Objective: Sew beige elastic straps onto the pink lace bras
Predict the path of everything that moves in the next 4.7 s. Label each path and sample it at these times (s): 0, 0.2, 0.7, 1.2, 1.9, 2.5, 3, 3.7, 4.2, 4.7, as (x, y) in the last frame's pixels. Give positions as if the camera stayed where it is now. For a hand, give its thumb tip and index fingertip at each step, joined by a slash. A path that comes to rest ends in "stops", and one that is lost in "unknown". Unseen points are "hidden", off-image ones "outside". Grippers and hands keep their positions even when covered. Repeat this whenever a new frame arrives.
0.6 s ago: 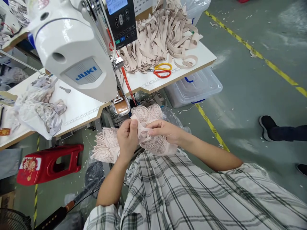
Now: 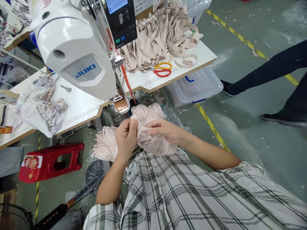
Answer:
pink lace bra: (154, 139) (148, 133) (141, 129) (132, 125) (140, 120) (137, 118) (132, 122) (128, 120) (124, 120) (127, 122)
beige elastic strap: (135, 121) (123, 116) (76, 132) (112, 122) (136, 124) (134, 121) (129, 121) (131, 137) (134, 131) (135, 131)
left hand: (135, 119)/(138, 128) (115, 116)/(121, 124) (35, 131)/(36, 130) (111, 122)/(117, 125) (136, 125)/(138, 128) (136, 124)/(133, 125) (134, 122)/(138, 117) (135, 122)/(136, 121) (131, 117)/(131, 119) (134, 123)/(135, 122)
right hand: (146, 132)/(141, 133) (147, 129)/(143, 129) (165, 117)/(163, 118) (136, 124)/(136, 125) (139, 121)/(140, 123) (139, 117)/(141, 119) (136, 121)/(136, 121) (143, 115)/(144, 115) (135, 118)/(132, 119) (138, 120)/(137, 123)

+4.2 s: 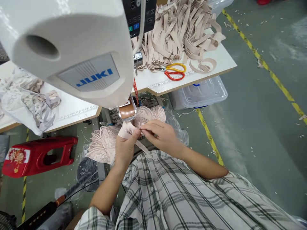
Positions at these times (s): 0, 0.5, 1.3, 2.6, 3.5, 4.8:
pink lace bra: (130, 131) (133, 133) (134, 130) (137, 127) (135, 125) (127, 118)
beige elastic strap: (142, 147) (143, 146) (142, 148) (148, 131) (146, 145) (132, 108)
left hand: (140, 129)/(138, 130) (143, 136)/(143, 133) (145, 133)/(145, 130) (146, 133)/(147, 129) (145, 127)/(142, 131) (128, 129)/(128, 115)
right hand: (144, 131)/(140, 131) (147, 133)/(145, 136) (147, 132)/(148, 135) (152, 132)/(152, 130) (148, 129)/(147, 132) (130, 109)/(128, 108)

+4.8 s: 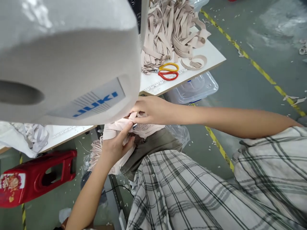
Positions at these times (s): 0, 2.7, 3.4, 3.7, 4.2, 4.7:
pink lace bra: (130, 128) (137, 124) (138, 123) (136, 125) (169, 130) (149, 130)
beige elastic strap: (133, 117) hidden hidden hidden hidden (145, 143)
left hand: (131, 139)/(130, 125) (135, 131)/(126, 118) (134, 133)/(123, 118) (141, 135)/(116, 122) (148, 150)/(148, 139) (146, 133)/(149, 142)
right hand: (132, 119)/(129, 118) (123, 102)/(116, 95) (127, 101)/(124, 89) (139, 115)/(137, 110) (166, 125)/(163, 132) (149, 135)/(151, 134)

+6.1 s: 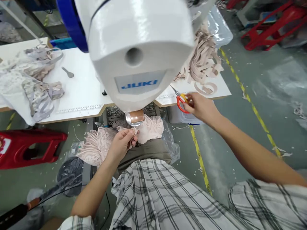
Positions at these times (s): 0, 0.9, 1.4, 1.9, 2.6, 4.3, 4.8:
pink lace bra: (141, 133) (137, 139) (131, 138) (132, 136) (140, 139) (132, 124) (132, 124)
red and yellow scissors: (181, 100) (164, 145) (151, 143) (156, 143) (188, 96) stops
beige elastic strap: (135, 131) (134, 133) (128, 132) (129, 133) (136, 133) hidden hidden
left hand: (136, 130)/(135, 137) (133, 133)/(133, 140) (132, 133)/(132, 140) (131, 133)/(130, 141) (137, 138)/(139, 146) (135, 129)/(133, 116) (136, 129)/(133, 116)
right hand: (183, 104)/(185, 99) (166, 149)/(160, 139) (152, 148)/(147, 139) (158, 147)/(152, 140) (143, 137)/(139, 140) unknown

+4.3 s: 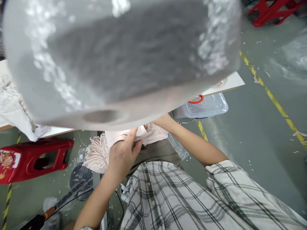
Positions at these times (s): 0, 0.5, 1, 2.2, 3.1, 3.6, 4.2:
pink lace bra: (134, 134) (134, 135) (137, 133) (135, 134) (150, 147) (155, 150) (151, 154)
beige elastic strap: hidden hidden hidden hidden (156, 129) (151, 145) (137, 148)
left hand: (138, 140)/(134, 126) (139, 140)/(134, 125) (140, 140)/(135, 124) (138, 141)/(129, 125) (163, 168)/(153, 147) (152, 163)/(156, 162) (148, 167)/(152, 174)

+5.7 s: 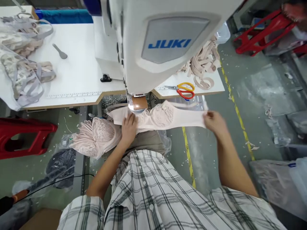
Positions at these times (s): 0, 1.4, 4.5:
pink lace bra: (158, 117) (148, 161) (149, 114)
left hand: (134, 128)/(135, 118) (136, 136)/(134, 135) (139, 104)/(142, 100)
right hand: (204, 110)/(206, 114) (153, 174)/(161, 166) unknown

